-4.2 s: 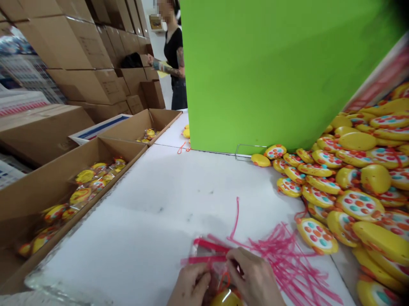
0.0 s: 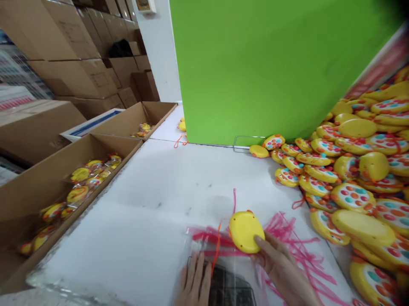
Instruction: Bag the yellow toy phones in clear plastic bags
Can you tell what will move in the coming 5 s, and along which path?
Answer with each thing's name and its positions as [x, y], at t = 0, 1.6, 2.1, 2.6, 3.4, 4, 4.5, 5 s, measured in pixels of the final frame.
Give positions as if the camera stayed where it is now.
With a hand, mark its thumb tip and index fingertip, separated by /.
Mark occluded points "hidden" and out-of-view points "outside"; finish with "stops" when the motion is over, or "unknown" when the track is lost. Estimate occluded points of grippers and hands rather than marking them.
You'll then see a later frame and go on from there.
yellow toy phone: [247, 231] hidden hidden [265, 271] [250, 209] [252, 266] [239, 280] [225, 294]
clear plastic bag: hidden hidden [225, 285] [225, 285] [228, 278] [224, 278] [219, 274] [223, 279]

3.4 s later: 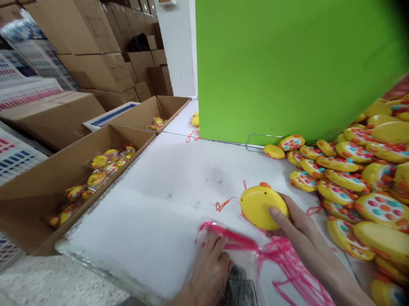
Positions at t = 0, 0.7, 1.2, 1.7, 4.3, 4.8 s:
yellow toy phone: [263, 207] [261, 264] [246, 275] [231, 287] hidden hidden
yellow toy phone: [303, 181] [303, 181] [303, 181] [303, 181] [303, 181] [299, 174]
clear plastic bag: [233, 272] [230, 271] [225, 267] [229, 272] hidden hidden
left hand: [226, 258]/[228, 263] [222, 258]/[230, 250] [230, 272]/[230, 278] [218, 243]/[219, 255] unknown
right hand: [269, 208]/[264, 197] [269, 270]/[261, 244] unknown

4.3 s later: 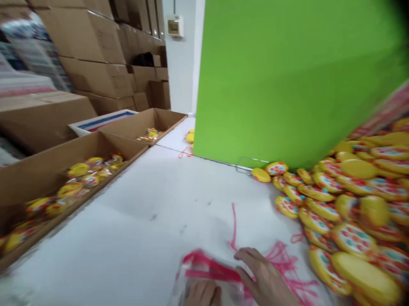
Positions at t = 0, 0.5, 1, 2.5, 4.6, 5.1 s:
yellow toy phone: [287, 207] [286, 200] [228, 216] [208, 266] outside outside
right hand: [245, 266]/[236, 261] [283, 205]/[275, 196] [233, 235]/[220, 221] [220, 289]/[215, 254] [224, 302]/outside unknown

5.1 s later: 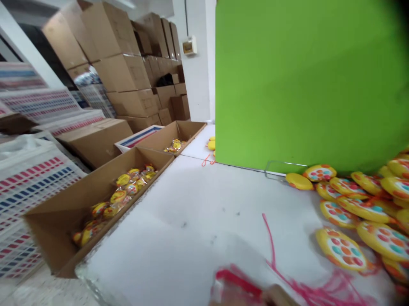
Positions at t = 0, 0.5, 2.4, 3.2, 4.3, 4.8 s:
yellow toy phone: [342, 248] [342, 248] [293, 284] hidden outside outside

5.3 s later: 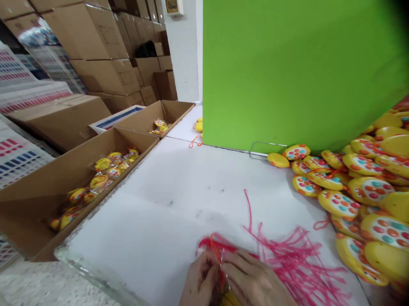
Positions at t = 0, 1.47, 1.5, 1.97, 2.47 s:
yellow toy phone: [230, 298] [224, 291] [225, 295] outside [232, 299]
clear plastic bag: [225, 286] [215, 278] [215, 281] [217, 295] [230, 285]
left hand: [221, 264]/[219, 277] [209, 263]/[211, 262] [210, 264]/[213, 261] [216, 268]/[221, 282] [206, 262]/[208, 271]

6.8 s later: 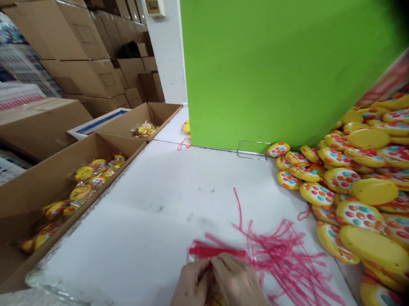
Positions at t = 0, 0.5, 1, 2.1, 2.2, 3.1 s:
yellow toy phone: [216, 297] [231, 299] [231, 295] [158, 144] [153, 133] hidden
clear plastic bag: [216, 289] [229, 284] [229, 285] [158, 141] [153, 131] hidden
pile of pink strips: [284, 257] [284, 257] [284, 257] [282, 263] [283, 260] outside
left hand: [213, 269]/[223, 275] [211, 264]/[212, 280] [210, 267]/[210, 273] unknown
right hand: [221, 270]/[215, 273] [301, 254]/[300, 261] [247, 270]/[245, 271] [254, 230]/[248, 236] [249, 219]/[240, 219] outside/[325, 285]

